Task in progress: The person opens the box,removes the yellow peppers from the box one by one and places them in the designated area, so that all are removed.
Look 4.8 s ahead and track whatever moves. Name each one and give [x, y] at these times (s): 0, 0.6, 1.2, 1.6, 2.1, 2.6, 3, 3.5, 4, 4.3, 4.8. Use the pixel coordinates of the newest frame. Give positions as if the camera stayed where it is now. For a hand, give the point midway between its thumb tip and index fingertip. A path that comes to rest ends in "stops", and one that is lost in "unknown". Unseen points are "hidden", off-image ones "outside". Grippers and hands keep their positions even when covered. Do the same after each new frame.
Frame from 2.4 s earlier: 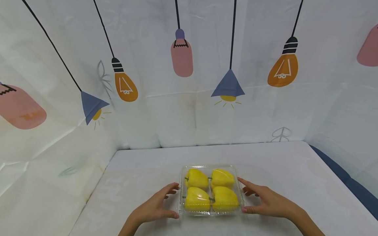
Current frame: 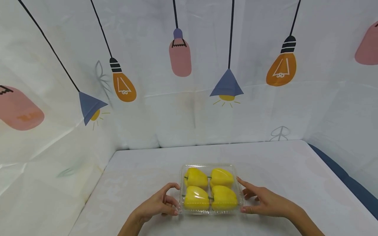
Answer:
right hand: [242, 195] [241, 196] [244, 202] [247, 210] [248, 215] [247, 217] [246, 214] [245, 211] [249, 208] [250, 200] [248, 183]

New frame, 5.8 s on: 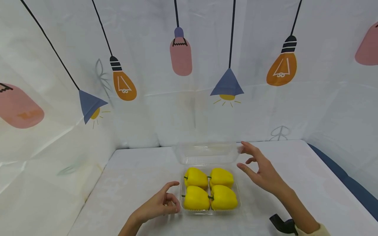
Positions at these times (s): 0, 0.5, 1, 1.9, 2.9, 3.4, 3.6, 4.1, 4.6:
right hand: [242, 157] [237, 157] [233, 159] [230, 163] [232, 170] [234, 173] [234, 176] [236, 183] [237, 190]

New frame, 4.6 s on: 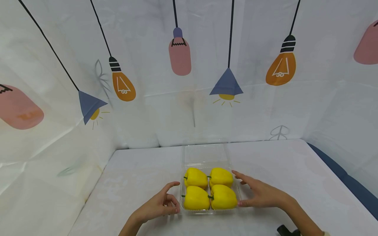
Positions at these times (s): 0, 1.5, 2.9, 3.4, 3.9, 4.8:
left hand: [179, 198] [187, 196] [192, 199] [193, 201] [193, 199] [188, 194]

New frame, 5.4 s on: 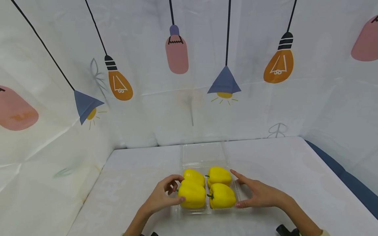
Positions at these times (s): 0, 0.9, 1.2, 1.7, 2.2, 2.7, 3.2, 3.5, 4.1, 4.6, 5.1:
yellow bell pepper: [192, 194] [178, 187] [174, 185] [166, 182] [162, 181] [163, 184] [164, 185] [164, 184] [163, 182] stops
left hand: [184, 191] [170, 185] [165, 184] [157, 182] [153, 181] [155, 183] [157, 184] [157, 184] [154, 180] stops

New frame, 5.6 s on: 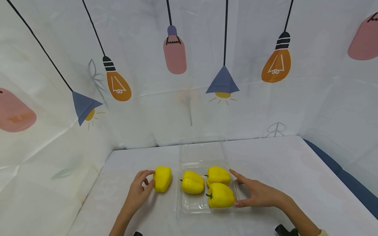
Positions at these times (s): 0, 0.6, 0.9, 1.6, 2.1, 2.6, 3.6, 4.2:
left hand: [154, 179] [162, 181] [171, 185] [187, 188] [195, 191] [204, 195] [215, 199] [217, 198]

